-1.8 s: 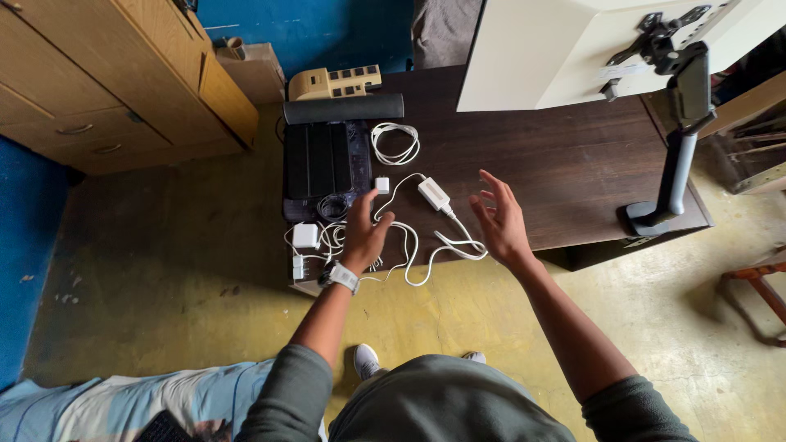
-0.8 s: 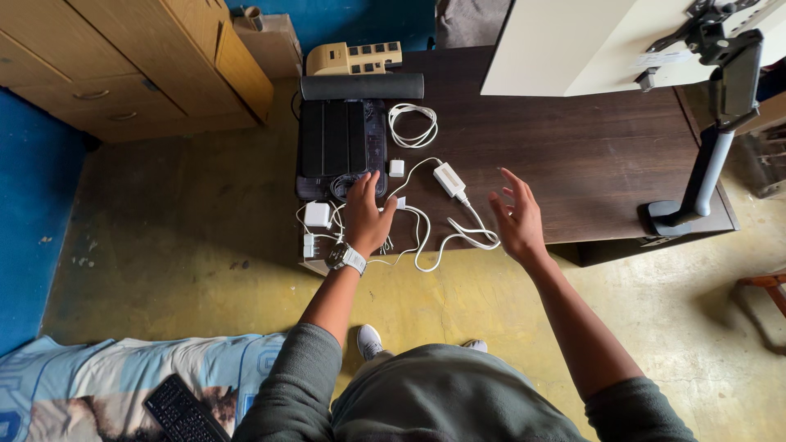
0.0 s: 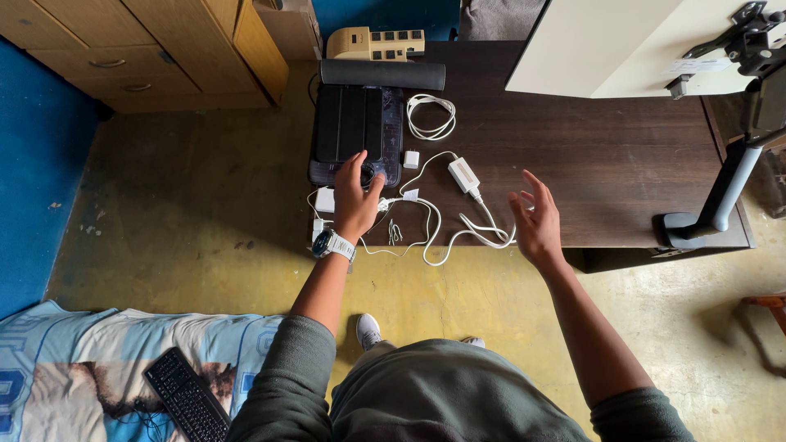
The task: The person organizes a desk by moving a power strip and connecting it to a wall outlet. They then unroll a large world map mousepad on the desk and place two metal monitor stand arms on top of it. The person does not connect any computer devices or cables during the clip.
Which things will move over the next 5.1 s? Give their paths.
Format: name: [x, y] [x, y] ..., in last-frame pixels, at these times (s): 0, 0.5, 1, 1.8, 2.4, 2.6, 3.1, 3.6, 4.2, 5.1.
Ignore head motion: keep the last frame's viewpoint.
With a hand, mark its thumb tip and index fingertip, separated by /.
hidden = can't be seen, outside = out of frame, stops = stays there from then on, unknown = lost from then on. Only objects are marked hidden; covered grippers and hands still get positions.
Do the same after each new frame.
left hand: [380, 176]/[363, 153] [377, 170]/[364, 149] [367, 168]/[363, 158] [436, 232]/[440, 239] [441, 244]/[439, 268] [396, 263]/[392, 287] [308, 268]/[307, 291] [261, 202]/[266, 219] [267, 121]/[264, 136] [270, 122]/[271, 128]
right hand: [512, 194]/[528, 172] [527, 197]/[542, 177] [571, 219]/[572, 208] [681, 294]/[680, 322] [601, 319]/[595, 342] [535, 315]/[528, 329] [456, 287]/[456, 283] [398, 229]/[397, 226] [368, 222]/[371, 223] [322, 229]/[326, 231]

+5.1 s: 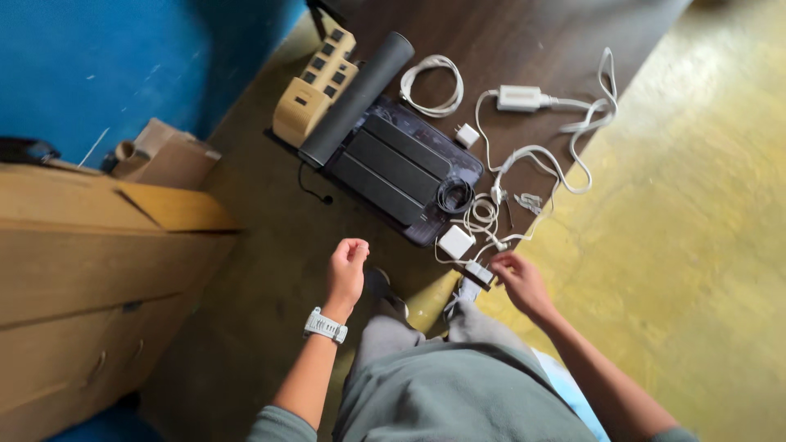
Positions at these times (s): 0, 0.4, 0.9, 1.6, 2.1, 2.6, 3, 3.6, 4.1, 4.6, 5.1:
coiled black cable: [454, 196] [454, 196] [452, 200] [510, 193] stops
tablet in black cover: [391, 169] [391, 169] [391, 169] [391, 169] [391, 169] [388, 168] [390, 165] [413, 185] [428, 175] [453, 184] [521, 135]
left hand: [365, 244]/[367, 247] [371, 230]/[372, 230] [385, 238]/[386, 240] [439, 241]/[438, 242] [368, 187]/[365, 175] [359, 174]/[347, 146] [362, 166]/[347, 138] [376, 180]/[366, 161] [382, 180]/[382, 171] [407, 175]/[416, 164] [489, 114]/[481, 101]
right hand: [494, 266]/[492, 263] [470, 199]/[482, 193] [470, 197]/[475, 194] [519, 203]/[525, 205] [513, 215]/[526, 214] [420, 201]/[438, 205] [405, 193]/[436, 201] [443, 212]/[470, 214] [478, 191]/[494, 185] [503, 213]/[517, 206] [554, 165]/[566, 160]

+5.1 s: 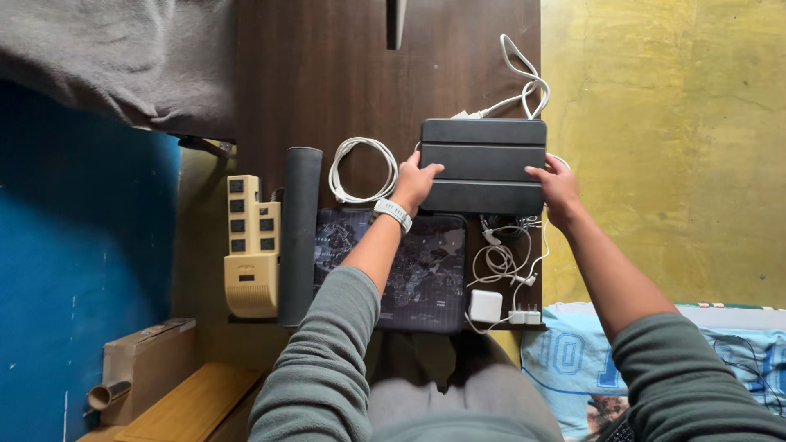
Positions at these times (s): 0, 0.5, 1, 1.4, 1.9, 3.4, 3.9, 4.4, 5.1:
beige multi-outlet power strip: [252, 249] [252, 249] [252, 249] [252, 249] [252, 249] [222, 260] [131, 296] outside outside
tablet in black cover: [483, 167] [472, 168] [474, 175] [475, 173] [461, 170] stops
left hand: [440, 166]/[420, 152] [432, 167]/[406, 155] [437, 173]/[410, 159] [437, 176]/[412, 159] [313, 269]/[288, 250] [251, 294]/[180, 272] [180, 332]/[69, 330] outside outside
right hand: [529, 170]/[534, 155] [516, 171]/[520, 154] [511, 181]/[518, 171] [518, 172]/[519, 163] [520, 180]/[537, 163] [537, 315]/[542, 298] [603, 346]/[600, 331] [467, 357]/[460, 340] outside

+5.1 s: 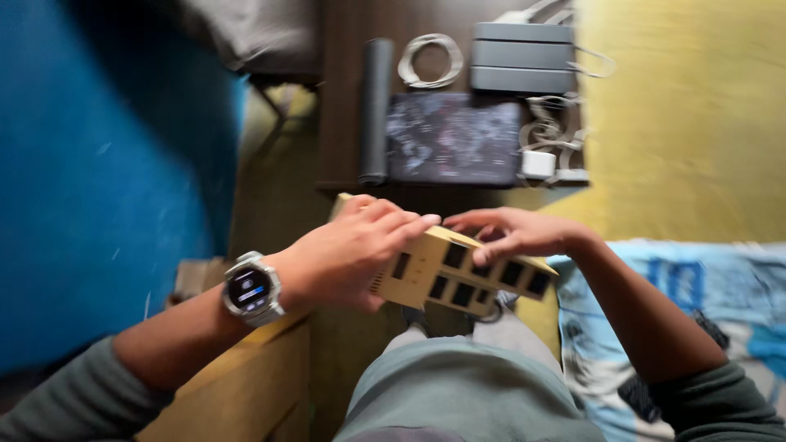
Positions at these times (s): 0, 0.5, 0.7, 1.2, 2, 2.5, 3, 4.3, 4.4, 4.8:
beige multi-outlet power strip: [440, 263] [727, 308] outside outside outside outside outside outside outside outside
left hand: [377, 302]/[435, 215] [658, 270]/outside outside outside outside outside outside outside outside outside
right hand: [476, 261]/[449, 227] [722, 328]/[687, 279] outside outside outside outside outside outside outside outside

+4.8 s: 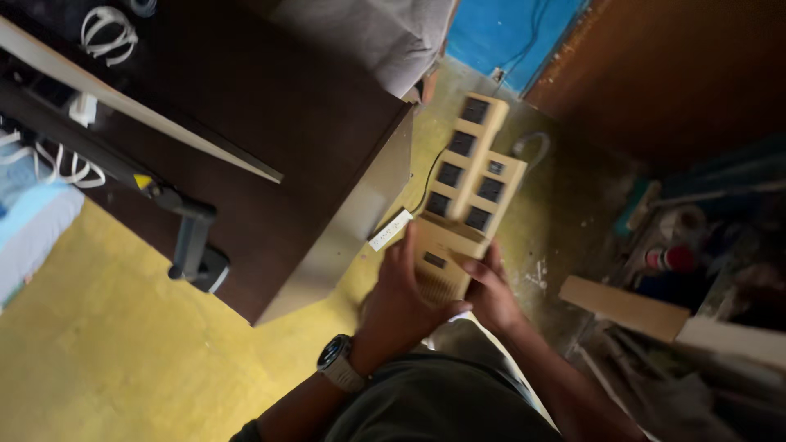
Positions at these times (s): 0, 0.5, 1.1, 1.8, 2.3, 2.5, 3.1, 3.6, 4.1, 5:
beige multi-outlet power strip: [462, 206] [417, 166] [394, 143] [369, 126] [368, 129] [367, 130] [368, 135] [367, 133] [356, 141] [356, 141]
left hand: [466, 312]/[404, 224] [426, 228]/[371, 175] [395, 197]/[354, 147] [364, 169]/[330, 124] [359, 169]/[329, 126] [359, 170]/[328, 127] [358, 177]/[329, 134] [367, 176]/[328, 136] [453, 267]/[414, 255] [514, 261]/[493, 258]
right hand: [469, 263]/[473, 225] [446, 191]/[432, 176] [461, 110]/[455, 112] [432, 112]/[434, 112] [427, 114]/[428, 116] [426, 117]/[427, 118] [428, 116]/[430, 116] [428, 117]/[427, 121] [458, 141]/[457, 143] [586, 75]/[583, 75]

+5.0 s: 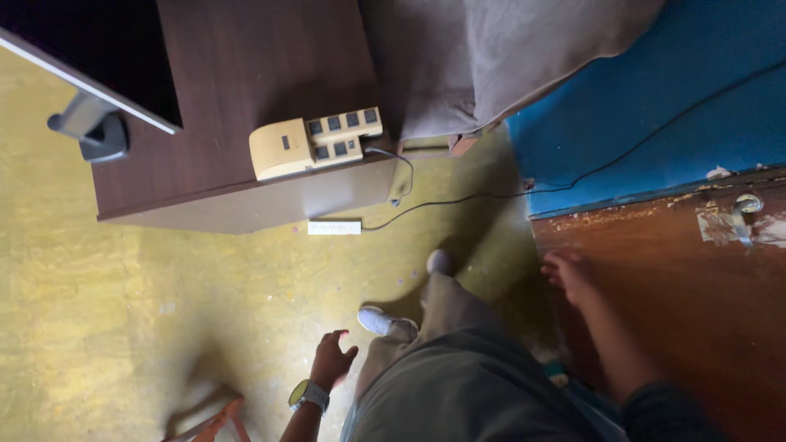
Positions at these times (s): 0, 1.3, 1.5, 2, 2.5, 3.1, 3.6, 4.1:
white power strip: [334, 227] [334, 227] [334, 227] [334, 227] [328, 228] [371, 262] [401, 247] [398, 249]
left hand: [355, 348]/[345, 330] [407, 260]/[396, 258] [385, 261]/[377, 260] [391, 276]/[381, 273] [391, 279]/[382, 276] [375, 265]/[382, 258] [416, 249]/[409, 248] [411, 247]/[403, 249]
right hand: [547, 254]/[548, 251] [432, 227]/[430, 221] [402, 229]/[400, 225] [380, 236]/[374, 228] [370, 240]/[370, 231] [417, 250]/[418, 248] [439, 199]/[435, 182] [407, 192]/[408, 191]

